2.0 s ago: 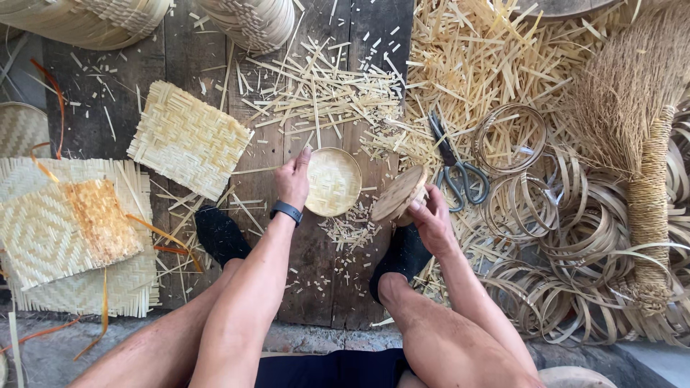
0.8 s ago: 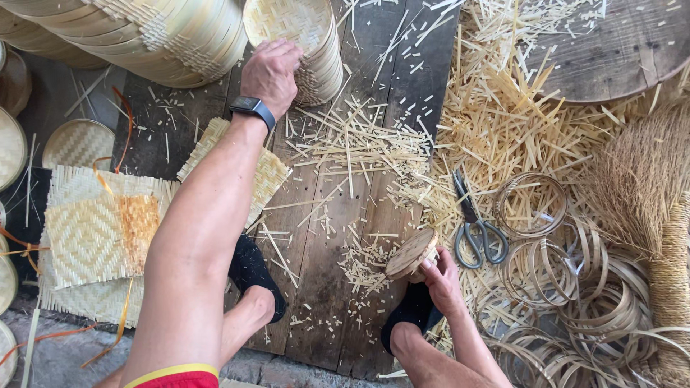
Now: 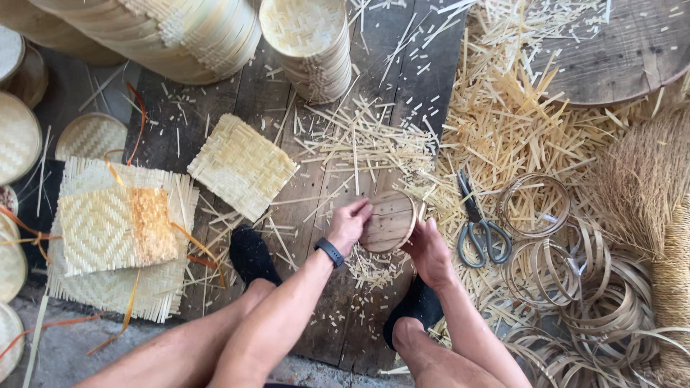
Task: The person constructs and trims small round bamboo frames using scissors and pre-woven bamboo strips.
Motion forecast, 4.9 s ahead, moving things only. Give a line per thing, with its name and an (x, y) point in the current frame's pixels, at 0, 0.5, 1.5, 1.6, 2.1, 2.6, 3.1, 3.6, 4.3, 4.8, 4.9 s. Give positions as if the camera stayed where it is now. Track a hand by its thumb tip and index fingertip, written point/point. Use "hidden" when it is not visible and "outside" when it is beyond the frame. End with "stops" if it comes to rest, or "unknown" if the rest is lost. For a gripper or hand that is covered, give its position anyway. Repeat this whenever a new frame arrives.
small woven bamboo mat: (243, 166) (237, 163) (386, 226) (385, 226) (385, 225) (400, 226) (382, 224) stops
small bundle of bamboo hoops: (542, 272) (542, 272) (542, 272) (542, 272) (542, 272) (542, 272) (542, 272) (542, 272) (542, 272) (567, 270) (559, 267)
left hand: (373, 205)/(374, 200) (294, 194)/(275, 166) (364, 234)/(349, 216) (360, 230)/(352, 222) (359, 230)/(348, 226) (380, 255)/(380, 252) (356, 231)/(349, 229) (355, 224)/(343, 212) (332, 202)/(303, 185) stops
right hand: (433, 219)/(401, 213) (412, 241)/(408, 237) (409, 238)/(414, 234) (409, 237)/(417, 233) (379, 259)/(383, 233) (386, 263)/(389, 242) (379, 259)/(382, 232) (545, 274)/(561, 267) (531, 297)/(543, 294) (549, 306)/(557, 300) (548, 304)/(555, 298)

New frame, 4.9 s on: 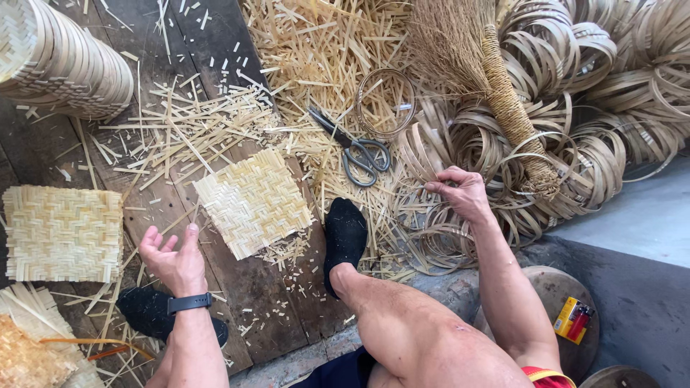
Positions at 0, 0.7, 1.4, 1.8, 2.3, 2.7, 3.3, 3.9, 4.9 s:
thin bamboo hoop: hidden (439, 139) (340, 203) (308, 264) (303, 253) (266, 249) (254, 248) (260, 245) (259, 215)
thin bamboo hoop: hidden (442, 136) (402, 157) (381, 168) stops
left hand: (193, 227)/(152, 228) (192, 216)/(150, 216) (317, 221)/(325, 209) (254, 178)/(272, 230) (230, 199)/(274, 219) (200, 222)/(227, 228) (205, 218)/(211, 239) (217, 213)/(220, 232) (230, 224)/(222, 221)
right hand: (428, 187)/(431, 179) (457, 150)/(446, 154) (340, 203)/(349, 175) (296, 233)/(272, 223) (272, 218)/(271, 202) (297, 198)/(290, 215) (261, 184)/(283, 210) (259, 193)/(289, 210) (284, 196)/(286, 186)

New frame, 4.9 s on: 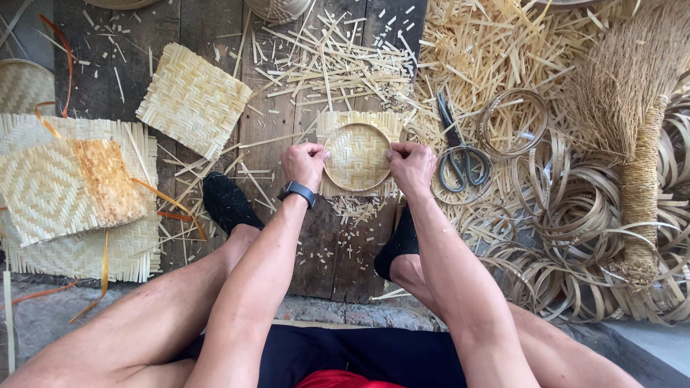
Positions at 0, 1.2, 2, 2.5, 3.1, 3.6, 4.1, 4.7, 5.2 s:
small woven bamboo mat: (358, 154) (358, 154) (369, 155) (366, 151) (365, 154) (375, 159) (372, 160) (389, 153) (397, 142)
thin bamboo hoop: (357, 157) (358, 158) (368, 158) (365, 153) (365, 156) (375, 159) (372, 160) hidden hidden
thin bamboo hoop: (461, 177) (461, 177) (461, 177) (461, 177) (461, 177) (461, 177) (461, 177) (461, 177) (468, 162)
left hand: (327, 153)/(322, 147) (329, 145)/(322, 144) (371, 122)/(365, 121) (372, 119)/(365, 123) (368, 118)/(360, 119) (351, 133)/(342, 131) (344, 138)/(338, 140) (383, 183)/(387, 176) (401, 176)/(391, 129)
right hand: (390, 151)/(395, 144) (386, 151)/(392, 145) (361, 183)/(362, 190) (389, 133)/(396, 138) (388, 132)/(401, 148) (358, 113)/(377, 118) (366, 112)/(378, 117) (491, 187)/(497, 189) (483, 194)/(482, 192)

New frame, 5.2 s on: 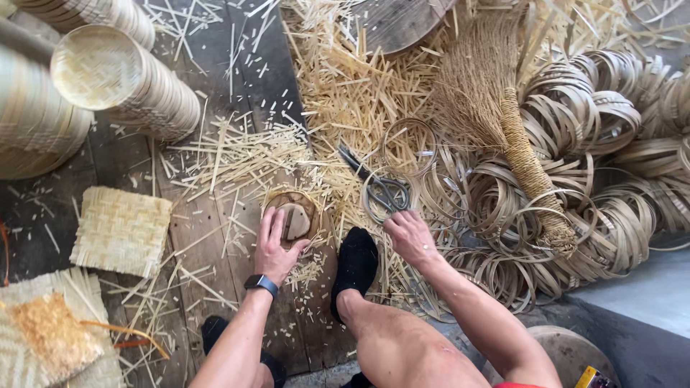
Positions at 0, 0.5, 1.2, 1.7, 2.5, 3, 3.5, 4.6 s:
round wooden mold: (292, 218) (281, 207) (281, 196) (286, 206) (294, 213) stops
small woven bamboo mat: (292, 214) (282, 204) (281, 192) (286, 203) (295, 210) (291, 210) stops
thin bamboo hoop: (387, 199) (428, 150) hidden hidden hidden hidden hidden hidden
gray-handled scissors: (372, 180) (372, 180) (374, 194) (361, 220) (364, 204) (361, 204) (355, 204) (362, 218)
left hand: (308, 242)/(281, 207) (302, 224)/(279, 192) (301, 215)/(278, 186) (308, 217)/(271, 196) (308, 231)/(290, 198) (312, 228)/(280, 198) (307, 232)/(291, 200) (314, 226)/(288, 202)
right hand: (391, 228)/(389, 227) (405, 171)/(414, 156) (379, 221)/(387, 210) (347, 232)/(371, 218) (370, 208)/(377, 199) (364, 209)/(377, 198) (356, 212)/(371, 197) (360, 225)/(376, 219)

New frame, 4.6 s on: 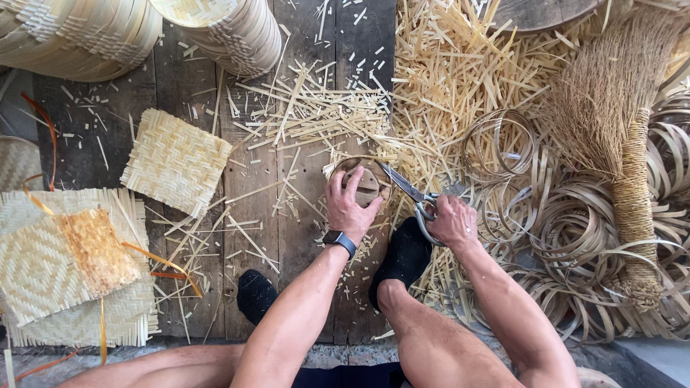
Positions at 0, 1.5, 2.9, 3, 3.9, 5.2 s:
gray-handled scissors: (419, 199) (426, 194) (410, 185) (407, 185) (427, 186) (434, 186)
left hand: (380, 201)/(361, 168) (367, 212)/(355, 172) (378, 203)/(365, 166) (377, 202)/(370, 167) (368, 208)/(369, 178) (350, 162)/(330, 153)
right hand: (424, 210)/(441, 208) (434, 196)/(447, 191) (437, 201)/(445, 186) (419, 202)/(441, 187) (434, 203)/(450, 194) (432, 207)/(456, 199)

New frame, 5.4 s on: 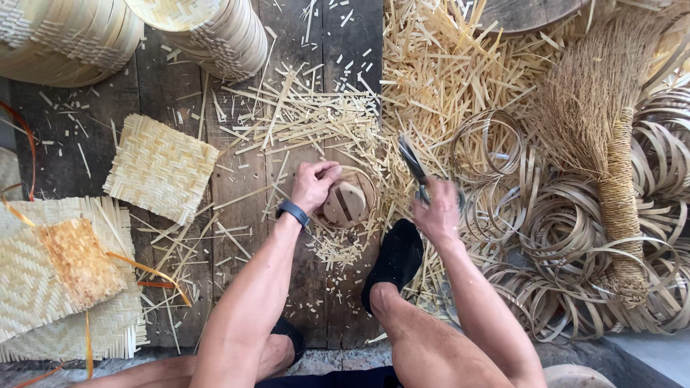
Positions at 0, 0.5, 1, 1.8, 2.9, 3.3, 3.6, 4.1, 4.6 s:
round wooden mold: (345, 202) (349, 210) (344, 205) (344, 197) (373, 193) (360, 196) (369, 204) (355, 198) (341, 192)
small woven bamboo mat: (346, 196) (350, 206) (344, 206) (343, 198) (305, 177) (310, 175) (326, 177) (336, 185) (305, 107)
thin bamboo hoop: (346, 196) (350, 206) (344, 206) (343, 198) (305, 177) (310, 175) (326, 177) (336, 185) (305, 107)
left hand: (339, 170)/(336, 166) (345, 176)/(344, 170) (316, 213)/(320, 206) (319, 210)/(325, 204) (268, 153)/(284, 164) (269, 156)/(284, 159) (291, 178)/(297, 176) (316, 205)/(303, 193) (296, 150)/(305, 146)
right hand: (416, 197)/(426, 178) (374, 195)/(377, 192) (369, 208)/(372, 209) (366, 208)/(364, 214) (384, 209)/(382, 181) (379, 207)/(378, 188) (376, 209)/(376, 201) (379, 215)/(381, 206) (375, 215)/(377, 208)

